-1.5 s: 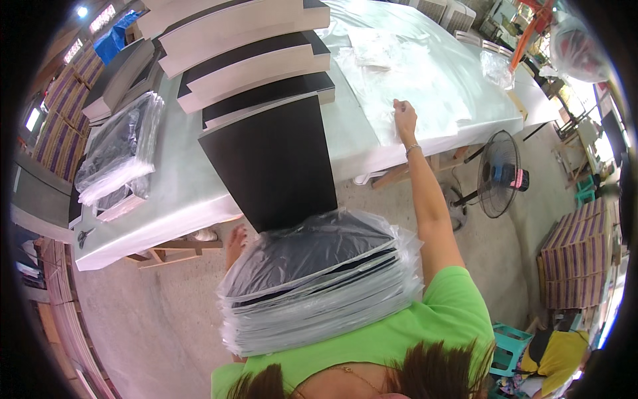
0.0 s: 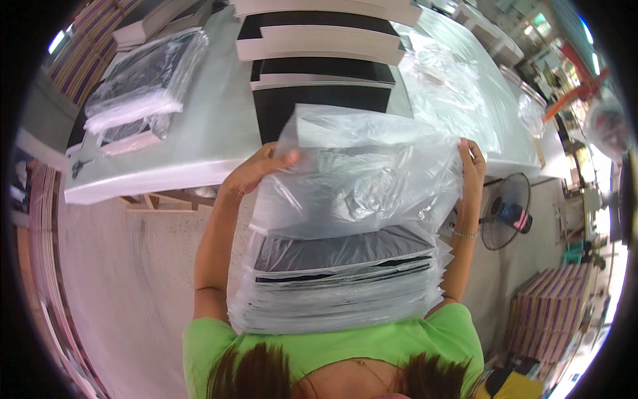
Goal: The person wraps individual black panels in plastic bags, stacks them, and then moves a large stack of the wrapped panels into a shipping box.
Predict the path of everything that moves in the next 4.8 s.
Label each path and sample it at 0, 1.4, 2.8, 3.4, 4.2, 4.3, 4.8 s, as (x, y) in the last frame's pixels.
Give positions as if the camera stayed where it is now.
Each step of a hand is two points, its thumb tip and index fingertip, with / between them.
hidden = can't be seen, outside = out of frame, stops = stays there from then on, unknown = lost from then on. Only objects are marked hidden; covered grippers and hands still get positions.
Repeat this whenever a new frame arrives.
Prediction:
clear plastic bag: (359, 175) (331, 183) (350, 197) (350, 186) (357, 179) (324, 188) (327, 166)
left hand: (300, 153)/(304, 150) (282, 150)/(297, 157) (373, 190)/(362, 182) (324, 139)/(322, 135) (229, 162)/(263, 156) (200, 156)/(236, 144) (172, 156)/(199, 134)
right hand: (462, 140)/(455, 143) (447, 186)/(444, 185) (377, 192)/(370, 171) (415, 176)/(412, 175) (426, 157)/(405, 163) (398, 195)/(383, 204) (405, 164)/(377, 168)

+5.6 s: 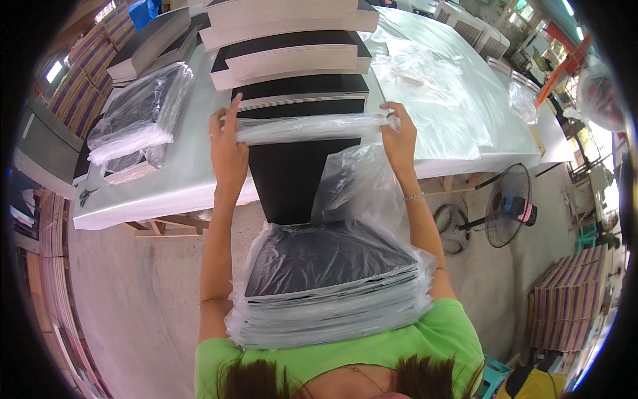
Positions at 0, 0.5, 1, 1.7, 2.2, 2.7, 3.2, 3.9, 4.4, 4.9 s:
black panel with white back: (297, 165) (301, 181) (310, 207) (319, 248) stops
clear plastic bag: (311, 128) (310, 146) (310, 209) (319, 248) stops
clear plastic bag: (361, 188) (367, 194) (365, 225) (406, 201) (351, 181) (339, 164) (341, 162) (323, 185) (317, 181) (322, 178)
left hand: (234, 139)/(242, 104) (220, 172)/(236, 132) (230, 219)/(244, 208) (282, 235)/(291, 219) (347, 185)/(343, 169) (303, 139)/(300, 138) (313, 147)/(311, 152) (332, 158)/(327, 160) (320, 155)/(318, 158) (320, 154)/(319, 160)
right hand: (384, 124)/(383, 107) (398, 139)/(383, 119) (390, 193)/(382, 184) (466, 142)/(441, 138) (350, 181)/(356, 120) (365, 159)/(370, 124) (378, 144)/(390, 113) (344, 158)/(338, 149) (345, 160)/(343, 152) (344, 158)/(346, 153)

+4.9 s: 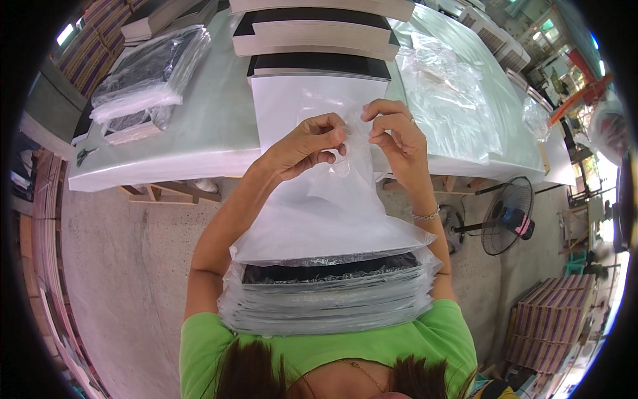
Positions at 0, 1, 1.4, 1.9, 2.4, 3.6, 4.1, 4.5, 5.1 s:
black panel with white back: (317, 108) (317, 108) (317, 108) (317, 108) (317, 108) (325, 150) (329, 210) (326, 242) (326, 242)
clear plastic bag: (341, 155) (367, 148) (303, 154) (376, 162) (337, 158) (338, 116) (329, 210) (326, 242) (326, 242)
left hand: (342, 130)/(338, 136) (245, 98)/(265, 93) (214, 110)/(227, 97) (214, 138)/(230, 118) (195, 153)/(210, 127) (230, 135)/(236, 99) (256, 203)/(268, 193) (262, 205)/(265, 200) (237, 183)/(239, 179)
right hand: (367, 137)/(370, 132) (409, 133)/(389, 140) (364, 148)/(342, 156) (445, 133)/(427, 109) (415, 154)/(391, 129) (412, 128)/(405, 113) (383, 183)/(374, 176) (383, 176)/(386, 170) (440, 114)/(440, 118)

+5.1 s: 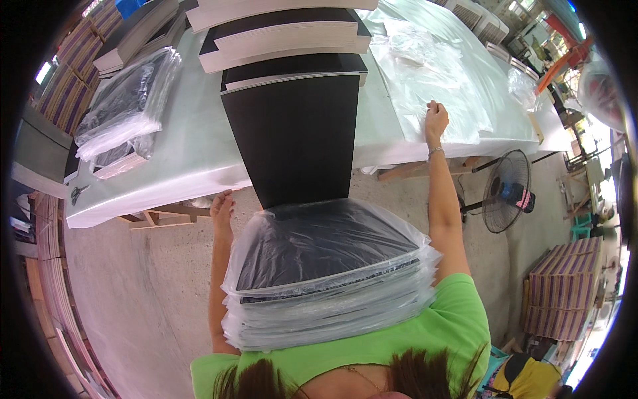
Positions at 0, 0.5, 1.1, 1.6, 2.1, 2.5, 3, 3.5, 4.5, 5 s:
clear plastic bag: (429, 90) (429, 87) (365, 140) (361, 142) (351, 162) (330, 156) (315, 160) (332, 163) (315, 176) (307, 201)
clear plastic bag: hidden hidden hidden hidden hidden hidden hidden (409, 169) (436, 197) (376, 194)
left hand: (229, 196)/(230, 192) (240, 139)/(242, 133) (307, 167)/(306, 145) (304, 178)/(312, 175) (297, 161)/(303, 163) (313, 167)/(315, 171) (305, 165)/(312, 166) (254, 161)/(264, 158) (224, 164)/(231, 161) (309, 175)/(310, 179)
right hand: (424, 101)/(425, 105) (442, 81)/(441, 83) (420, 69)/(410, 66) (429, 83)/(415, 80) (418, 107)/(426, 104) (320, 183)/(320, 159) (322, 167)/(324, 166) (444, 180)/(445, 174) (481, 200)/(477, 196) (367, 174)/(366, 154)

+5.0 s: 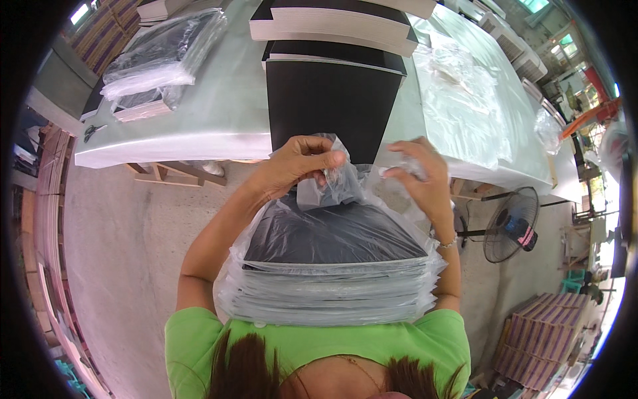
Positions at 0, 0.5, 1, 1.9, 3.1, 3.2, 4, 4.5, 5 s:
black panel with white back: (331, 108) (331, 108) (331, 108) (331, 108) (331, 108) (331, 108) (331, 108) (315, 127) (330, 151)
clear plastic bag: (331, 180) (331, 175) (319, 175) (320, 175) (300, 173) (300, 160) (321, 95) (323, 97) (330, 148)
clear plastic bag: (397, 190) (383, 161) (376, 161) (369, 162) hidden hidden (362, 168) (371, 167) (378, 196)
left hand: (340, 155)/(338, 161) (343, 163)/(337, 166) (311, 150)/(308, 153) (342, 162)/(344, 165) (240, 127)/(264, 120) (227, 109)/(252, 97) (255, 96)/(255, 86) (247, 112)/(266, 71) (239, 145)/(255, 134)
right hand: (392, 169)/(396, 149) (359, 171)/(349, 166) (362, 160)/(360, 143) (350, 170)/(349, 162) (406, 163)/(382, 159) (408, 179)/(381, 172) (408, 109)/(418, 88) (422, 118)/(415, 82) (416, 152)/(405, 147)

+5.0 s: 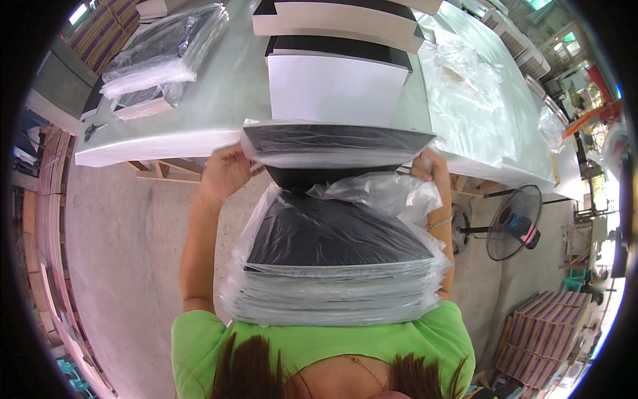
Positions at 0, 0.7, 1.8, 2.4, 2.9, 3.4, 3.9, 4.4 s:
black panel with white back: (337, 150) (335, 218) stops
clear plastic bag: (337, 147) (335, 219) stops
clear plastic bag: (384, 195) (429, 181) (341, 157) (353, 137) (365, 145) (346, 156) (353, 159) (352, 137)
left hand: (242, 143)/(258, 131) (304, 157)/(306, 161) (350, 103)/(348, 91) (314, 123)/(316, 135) (331, 128)/(335, 135) (336, 108)/(338, 118) (360, 136)/(351, 136) (303, 84)/(293, 76)
right hand: (422, 150)/(411, 144) (495, 133)/(462, 117) (350, 141)/(347, 140) (389, 113)/(397, 114) (386, 113)/(403, 96) (429, 104)/(428, 94) (376, 138)/(368, 129) (396, 113)/(395, 117)

